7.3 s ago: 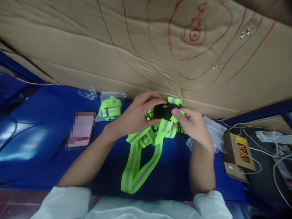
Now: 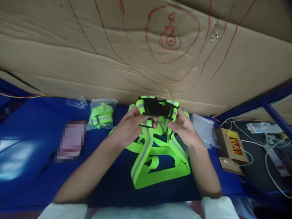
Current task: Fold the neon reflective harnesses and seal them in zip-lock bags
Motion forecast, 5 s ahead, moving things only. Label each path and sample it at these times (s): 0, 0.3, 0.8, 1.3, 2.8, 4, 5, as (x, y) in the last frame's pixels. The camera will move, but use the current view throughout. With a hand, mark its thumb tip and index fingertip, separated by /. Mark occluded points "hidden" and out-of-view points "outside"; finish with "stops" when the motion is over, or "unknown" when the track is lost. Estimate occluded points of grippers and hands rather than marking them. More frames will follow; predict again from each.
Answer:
neon reflective harness: (159, 137) (162, 141) (162, 136) (158, 142) (160, 142) (156, 130) (155, 131)
left hand: (155, 114)/(153, 116) (172, 128)/(172, 130) (171, 135)/(171, 120) unknown

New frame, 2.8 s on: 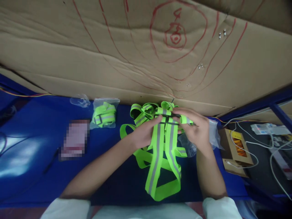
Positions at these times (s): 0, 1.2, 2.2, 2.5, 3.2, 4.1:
neon reflective harness: (163, 143) (159, 131) (158, 132) (155, 131) (161, 127) (163, 129)
left hand: (165, 117)/(175, 123) (163, 112)/(166, 112) (153, 104)/(163, 114) (153, 119)/(153, 107) (165, 120)/(166, 114) (158, 107)/(162, 108)
right hand: (176, 119)/(170, 115) (165, 125)/(161, 107) (167, 120)/(163, 108) (166, 120)/(162, 110) (166, 116)/(168, 106) (168, 117)/(166, 108)

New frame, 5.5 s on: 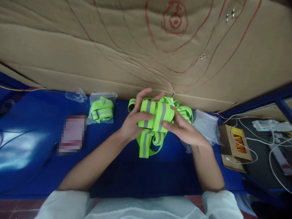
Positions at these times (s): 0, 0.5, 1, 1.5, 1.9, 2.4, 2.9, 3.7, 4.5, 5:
neon reflective harness: (155, 120) (166, 114) (165, 120) (154, 122) (158, 123) (177, 111) (156, 112) (202, 153) (163, 184) (165, 164)
clear zip-lock bag: hidden hidden hidden hidden hidden hidden hidden hidden (151, 146) (138, 150)
left hand: (154, 117)/(152, 92) (161, 116)/(170, 113) (168, 129)/(174, 122) (149, 114)/(156, 101) (151, 126)/(158, 101) (162, 112)/(170, 111) (159, 109)/(164, 102) (187, 165)/(186, 140) (148, 148)/(150, 134) (129, 153)/(138, 143)
right hand: (162, 124)/(160, 105) (170, 111)/(176, 99) (171, 119)/(175, 102) (169, 129)/(162, 107) (157, 125)/(157, 108) (174, 112)/(180, 99) (167, 126)/(162, 103) (198, 154)/(200, 146) (159, 194)/(157, 174) (158, 170)/(157, 154)

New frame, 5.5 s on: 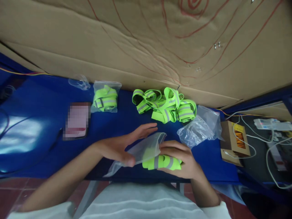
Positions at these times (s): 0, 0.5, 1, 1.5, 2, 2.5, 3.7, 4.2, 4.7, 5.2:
neon reflective harness: (162, 162) (177, 166) (183, 138) (181, 137) (178, 138) (171, 139) (180, 136) (177, 136) (173, 136) (166, 122)
clear zip-lock bag: (139, 152) (147, 153) (158, 139) (157, 132) (158, 132) (152, 133) (157, 128) (156, 132) (156, 130) (157, 119)
left hand: (134, 174)/(155, 126) (148, 161)/(167, 135) (157, 149)/(170, 123) (166, 146)/(169, 122) (167, 145)/(169, 119) (157, 141)/(160, 119) (173, 135)/(177, 123) (170, 143)/(175, 128) (168, 142)/(176, 121) (171, 130)/(181, 125)
right hand: (159, 171)/(157, 155) (177, 178)/(168, 163) (180, 137)/(180, 130) (182, 134)/(181, 128) (176, 134)/(179, 131) (170, 134)/(170, 129) (177, 132)/(182, 128) (181, 134)/(179, 127) (176, 136)/(178, 128) (172, 134)/(173, 132)

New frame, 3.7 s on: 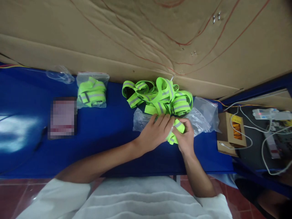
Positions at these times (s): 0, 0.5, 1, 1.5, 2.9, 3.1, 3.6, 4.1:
neon reflective harness: (174, 131) (171, 131) (166, 131) (158, 117) (151, 133) (150, 132) (146, 139) (147, 133)
clear zip-lock bag: (150, 123) (150, 127) (149, 125) (149, 114) (152, 131) (152, 128) (148, 135) (150, 131)
left hand: (167, 130)/(171, 117) (164, 138)/(169, 122) (162, 137)/(170, 115) (164, 125)/(174, 119) (162, 143)/(166, 129) (160, 133)/(162, 119) (145, 130)/(145, 131) (141, 124)/(147, 125)
right hand: (171, 127)/(176, 122) (175, 128)/(173, 122) (169, 132)/(172, 123) (166, 129)/(167, 127) (155, 153)/(150, 133) (162, 137)/(158, 131) (166, 138)/(173, 141) (167, 144)/(161, 136)

